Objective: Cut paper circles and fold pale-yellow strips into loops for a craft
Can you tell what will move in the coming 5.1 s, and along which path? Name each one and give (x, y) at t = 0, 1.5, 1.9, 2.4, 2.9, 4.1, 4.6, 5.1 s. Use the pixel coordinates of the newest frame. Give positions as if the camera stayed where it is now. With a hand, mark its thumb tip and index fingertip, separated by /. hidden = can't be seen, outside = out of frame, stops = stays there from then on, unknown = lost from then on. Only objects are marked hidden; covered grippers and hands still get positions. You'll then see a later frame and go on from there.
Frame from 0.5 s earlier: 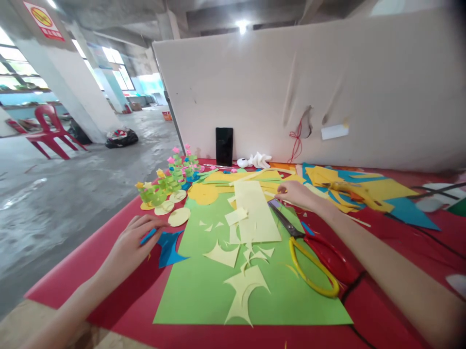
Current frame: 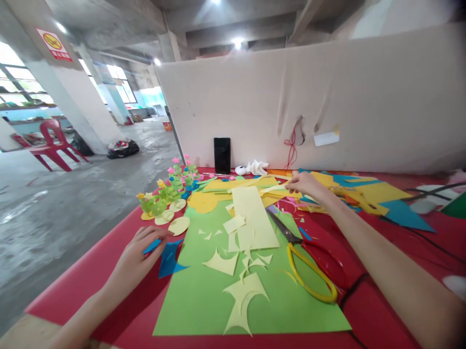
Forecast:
pale-yellow paper strip: (278, 188) (286, 255) (281, 257) (288, 221) (290, 201) (275, 209) (277, 212) (274, 205)
left hand: (167, 240)/(174, 238) (287, 222)/(277, 222) (273, 209)/(282, 210) (285, 212)/(289, 212) (289, 211)/(290, 215) (285, 212)/(270, 230) (277, 218)/(276, 230) (279, 209)/(272, 210)
right hand: (283, 183)/(283, 181) (277, 209)/(278, 211) (275, 215)/(278, 216) (302, 205)/(298, 188) (289, 207)/(291, 194) (270, 233)/(279, 225) (273, 223)/(280, 220) (278, 219)/(275, 221)

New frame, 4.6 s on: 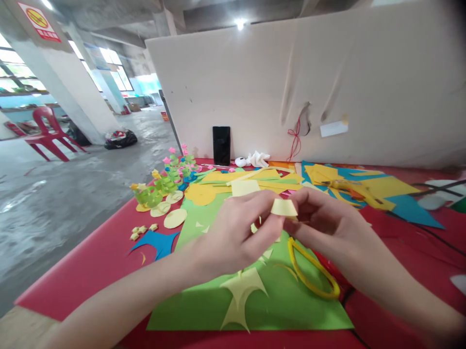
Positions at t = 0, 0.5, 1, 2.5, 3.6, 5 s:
pale-yellow paper strip: (284, 207) (280, 199) (309, 208) (287, 209) (293, 213) (297, 220)
left hand: (282, 213)/(281, 227) (284, 204)/(277, 205) (280, 208)/(301, 192) (302, 219)/(299, 207) (298, 215)/(296, 208) (297, 219)/(294, 215)
right hand: (277, 220)/(285, 217) (284, 215)/(280, 218) (301, 206)/(310, 219) (296, 214)/(298, 215) (298, 214)/(302, 220) (295, 221)/(296, 229)

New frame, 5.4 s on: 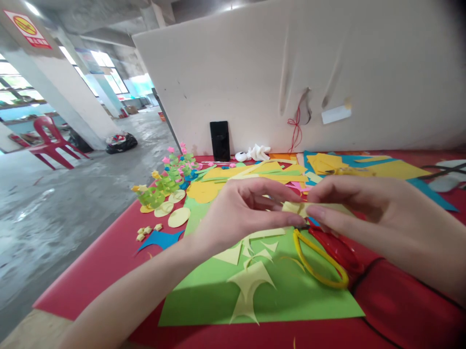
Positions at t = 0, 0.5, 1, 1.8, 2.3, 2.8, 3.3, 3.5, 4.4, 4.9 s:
pale-yellow paper strip: (299, 209) (300, 217) (298, 214) (312, 210) (314, 236) (321, 255) (320, 229) (322, 241) (325, 232) (305, 217)
left hand: (304, 226)/(301, 206) (303, 214)/(306, 207) (298, 213)/(302, 199) (304, 204)/(300, 216) (310, 226)/(299, 237) (317, 237)/(305, 259) (302, 211)/(293, 250) (301, 212)/(292, 251) (313, 221)/(307, 215) (308, 225)/(314, 209)
right hand: (304, 209)/(305, 220) (306, 209)/(303, 222) (304, 216)/(308, 232) (310, 201)/(314, 222) (306, 210)/(310, 236) (301, 213)/(314, 238) (319, 184)/(299, 218) (306, 202)/(298, 219) (313, 216)/(317, 238) (310, 227)/(321, 245)

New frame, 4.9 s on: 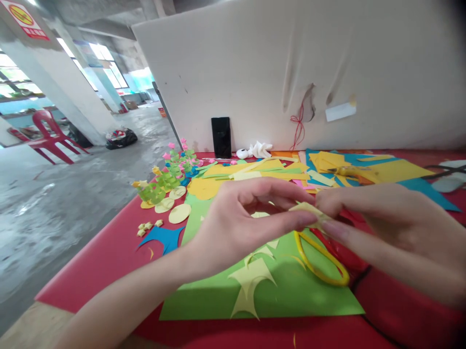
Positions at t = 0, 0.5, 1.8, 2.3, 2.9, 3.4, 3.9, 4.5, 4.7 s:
pale-yellow paper strip: (312, 215) (315, 222) (311, 249) (312, 258) (314, 253) (306, 233) (310, 218) (291, 238) (297, 243)
left hand: (314, 223)/(322, 207) (315, 220)/(317, 216) (310, 239)/(297, 249) (318, 246)/(291, 253) (317, 229)/(300, 246) (307, 210)/(294, 230) (308, 208)/(298, 224) (305, 213)/(298, 228) (312, 218)/(304, 231)
right hand: (316, 225)/(327, 244) (320, 223)/(348, 250) (317, 236)/(336, 252) unknown

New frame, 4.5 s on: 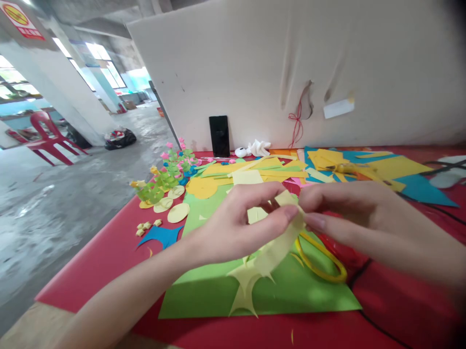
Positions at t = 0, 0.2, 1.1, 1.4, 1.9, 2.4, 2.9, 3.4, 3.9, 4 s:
pale-yellow paper strip: (285, 236) (291, 240) (307, 253) (312, 256) (315, 264) (321, 261) (314, 251) (311, 250) (307, 253) (309, 247)
left hand: (300, 210)/(292, 225) (306, 215)/(299, 228) (309, 235)/(307, 239) (312, 230)/(306, 247) (298, 215)/(282, 247) (298, 208)/(285, 246) (310, 230)/(307, 244) (304, 224)/(306, 238) (298, 213)/(296, 251) (288, 197)/(292, 245)
right hand: (300, 217)/(313, 236) (300, 218)/(312, 235) (312, 216)/(311, 229) (300, 223)/(312, 235) (294, 222)/(315, 239) (298, 218)/(315, 238) (304, 205)/(309, 228) (303, 219)/(307, 236) (297, 213)/(301, 232) (300, 209)/(302, 230)

